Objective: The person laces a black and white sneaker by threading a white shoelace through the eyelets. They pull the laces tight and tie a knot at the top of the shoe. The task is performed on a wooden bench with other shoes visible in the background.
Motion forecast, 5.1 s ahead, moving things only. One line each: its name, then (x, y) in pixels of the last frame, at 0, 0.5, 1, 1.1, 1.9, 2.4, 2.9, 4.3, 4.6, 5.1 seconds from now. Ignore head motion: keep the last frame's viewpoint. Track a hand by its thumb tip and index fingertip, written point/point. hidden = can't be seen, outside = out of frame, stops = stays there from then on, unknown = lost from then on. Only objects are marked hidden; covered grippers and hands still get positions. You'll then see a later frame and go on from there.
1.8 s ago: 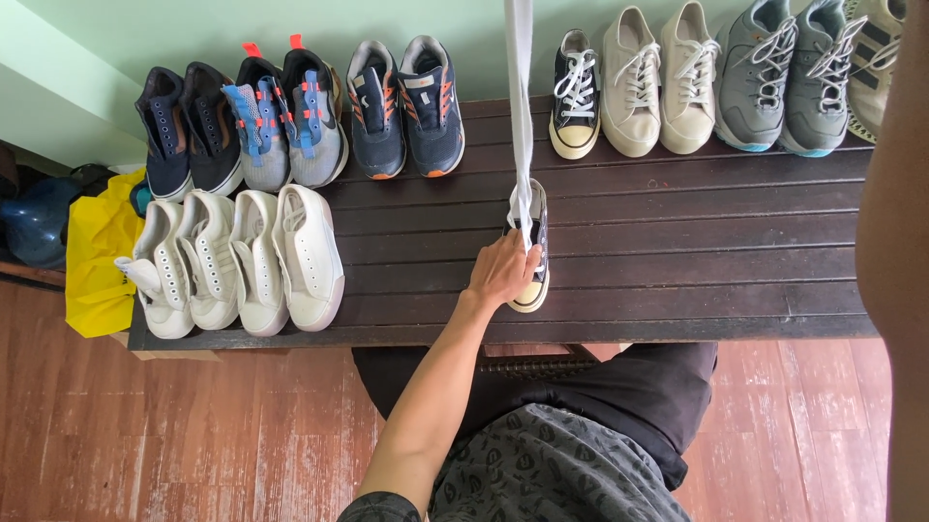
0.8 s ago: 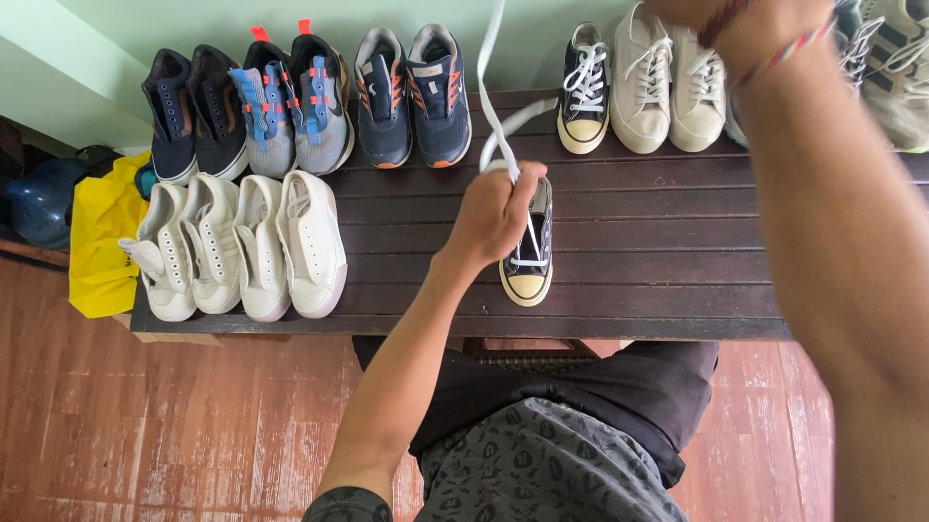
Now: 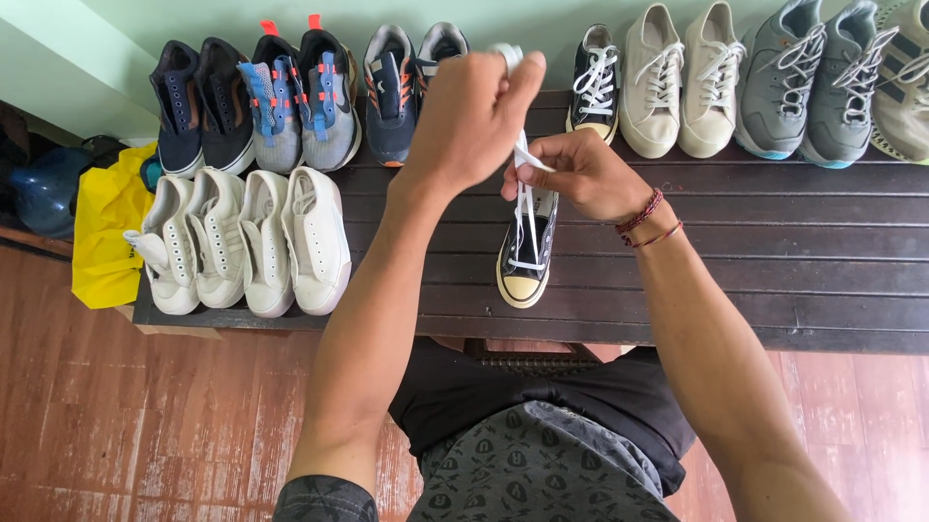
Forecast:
flat white shoelace: (525, 167) (534, 189) (547, 220) (547, 237) (541, 252) (528, 238) (535, 260) (545, 256) (560, 259) (570, 268)
left hand: (536, 59)/(499, 120) (511, 156)/(509, 168) (550, 249)/(542, 280) (543, 270)/(534, 301) (548, 261)/(559, 273) (431, 241)/(446, 235) (320, 310)/(334, 303) (545, 193)/(538, 169) (572, 135)/(561, 136) (628, 153)/(633, 108)
right hand: (514, 175)/(507, 188) (545, 143)/(528, 151) (558, 185)/(545, 189) (566, 183)/(555, 188) (557, 244)/(548, 274) (615, 207)/(604, 203) (836, 221)/(825, 218) (615, 212)/(618, 203) (600, 199)/(590, 173) (622, 127)/(633, 136)

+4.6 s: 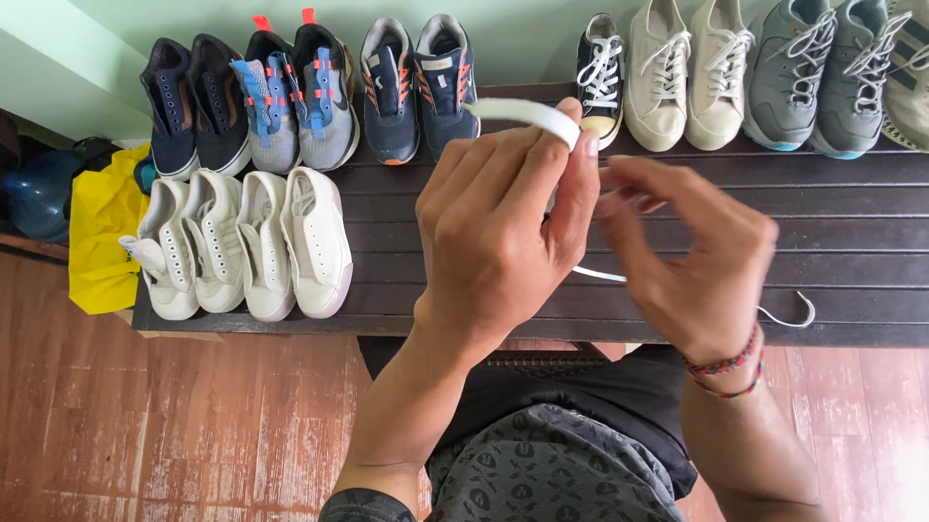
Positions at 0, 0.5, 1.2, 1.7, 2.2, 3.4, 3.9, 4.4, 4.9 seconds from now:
flat white shoelace: (578, 267) (591, 279) (578, 251) (568, 253) (569, 264) (555, 258) (560, 251) (566, 238) (563, 245)
left hand: (590, 134)/(578, 135) (650, 152)/(652, 102) (560, 258)/(564, 263) (521, 256)/(528, 255) (541, 262)/(547, 269) (533, 237)/(537, 229) (545, 257)/(562, 216) (539, 284)/(546, 244) (537, 262)/(539, 258)
right hand: (614, 198)/(604, 172) (639, 122)/(650, 131) (840, 133)/(820, 124) (746, 222)/(751, 203) (570, 255)/(572, 248) (563, 222)/(557, 219) (617, 199)/(613, 193) (878, 170)/(881, 158) (918, 151)/(916, 140)

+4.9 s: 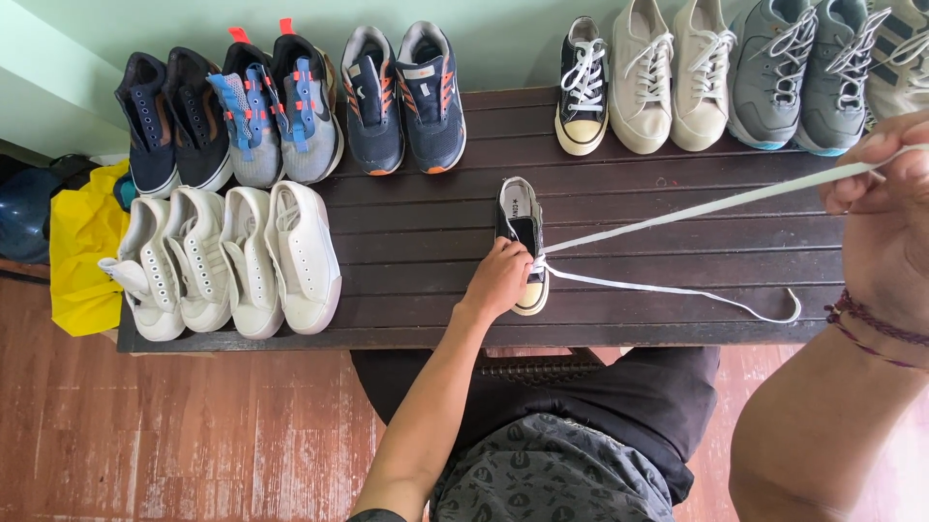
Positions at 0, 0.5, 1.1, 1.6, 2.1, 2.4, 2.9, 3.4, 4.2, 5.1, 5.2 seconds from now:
flat white shoelace: (552, 261) (546, 262) (547, 263) (547, 273) (554, 266) (555, 264) (557, 271) (557, 271) (550, 272) (513, 275) (516, 275)
left hand: (528, 268)/(530, 263) (526, 270)/(526, 273) (534, 261)/(532, 265) (544, 257)/(535, 253) (538, 264)/(539, 254) (521, 261)/(539, 241) (505, 248)/(524, 236) (506, 250)/(518, 243) (554, 298)/(561, 281) (483, 266)/(490, 259) (460, 264)/(468, 256)
right hand: (907, 155)/(905, 143) (678, 191)/(677, 185) (890, 126)/(883, 108) (831, 466)/(849, 463) unknown

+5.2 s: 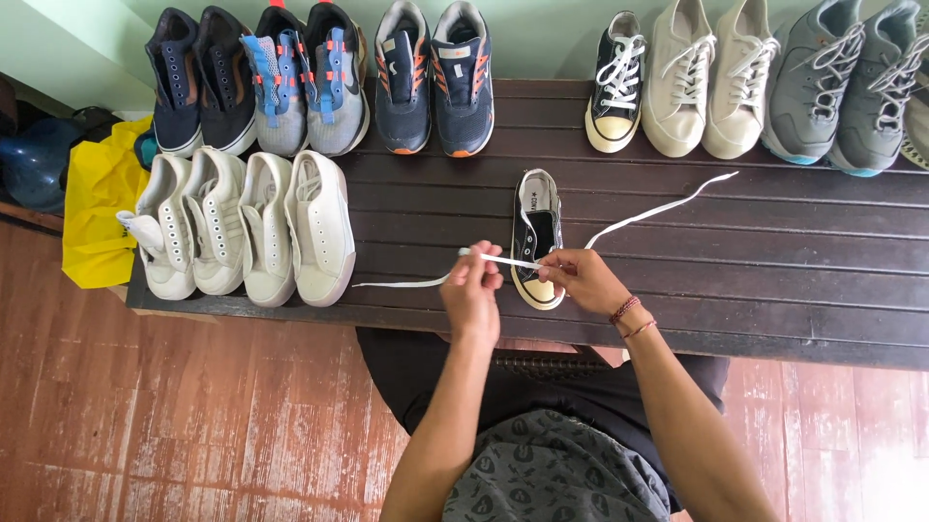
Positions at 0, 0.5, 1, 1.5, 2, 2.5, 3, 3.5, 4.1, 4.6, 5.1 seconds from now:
flat white shoelace: (531, 265) (532, 269) (534, 273) (536, 280) (535, 280) (532, 281) (536, 269) (536, 251) stops
left hand: (475, 250)/(484, 242) (288, 252)/(301, 241) (301, 248)/(312, 240) (514, 250)/(520, 258) (511, 246)/(517, 253) (519, 244)/(528, 255) (491, 252)/(512, 246) (474, 243)/(497, 233) (512, 278)/(500, 237) (503, 247)/(499, 246) (494, 242)/(505, 245)
right hand: (542, 272)/(535, 271) (551, 278)/(545, 276) (552, 281)/(543, 268) (532, 257)/(529, 248) (532, 256)/(528, 248) (538, 254)/(534, 254) (545, 231)/(533, 245) (572, 190)/(554, 211) (680, 198)/(663, 211) (749, 207)/(723, 214) (792, 200)/(772, 210)

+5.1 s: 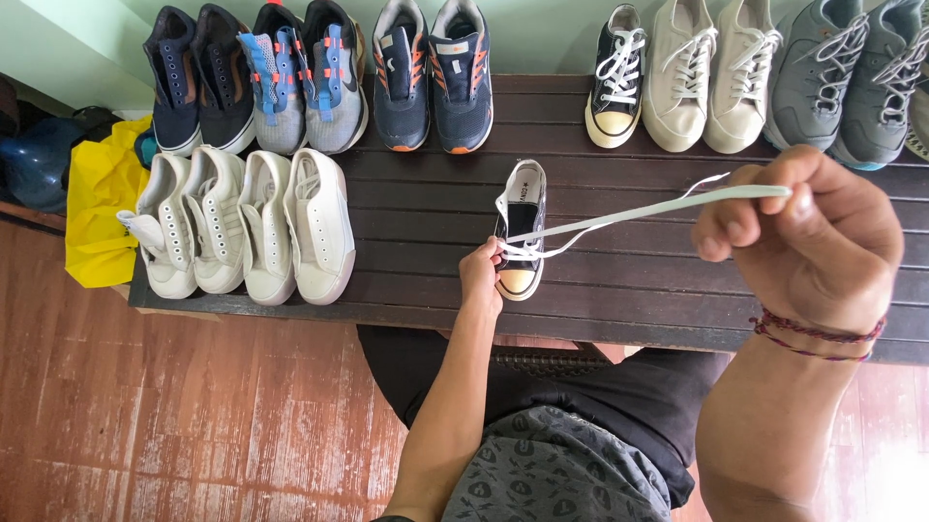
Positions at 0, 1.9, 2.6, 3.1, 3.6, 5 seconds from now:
flat white shoelace: (537, 246) (557, 240) (523, 252) (527, 252) (521, 252) (497, 255)
left hand: (493, 239)/(504, 241) (522, 245)/(522, 239) (329, 344)/(348, 345) (419, 289)/(376, 274) (533, 285)/(539, 274) (504, 269)/(512, 276)
right hand: (787, 196)/(766, 206) (841, 401)/(800, 441) (548, 272)/(550, 271) (563, 310)/(569, 312) (510, 333)/(521, 354) (516, 258)/(510, 260)

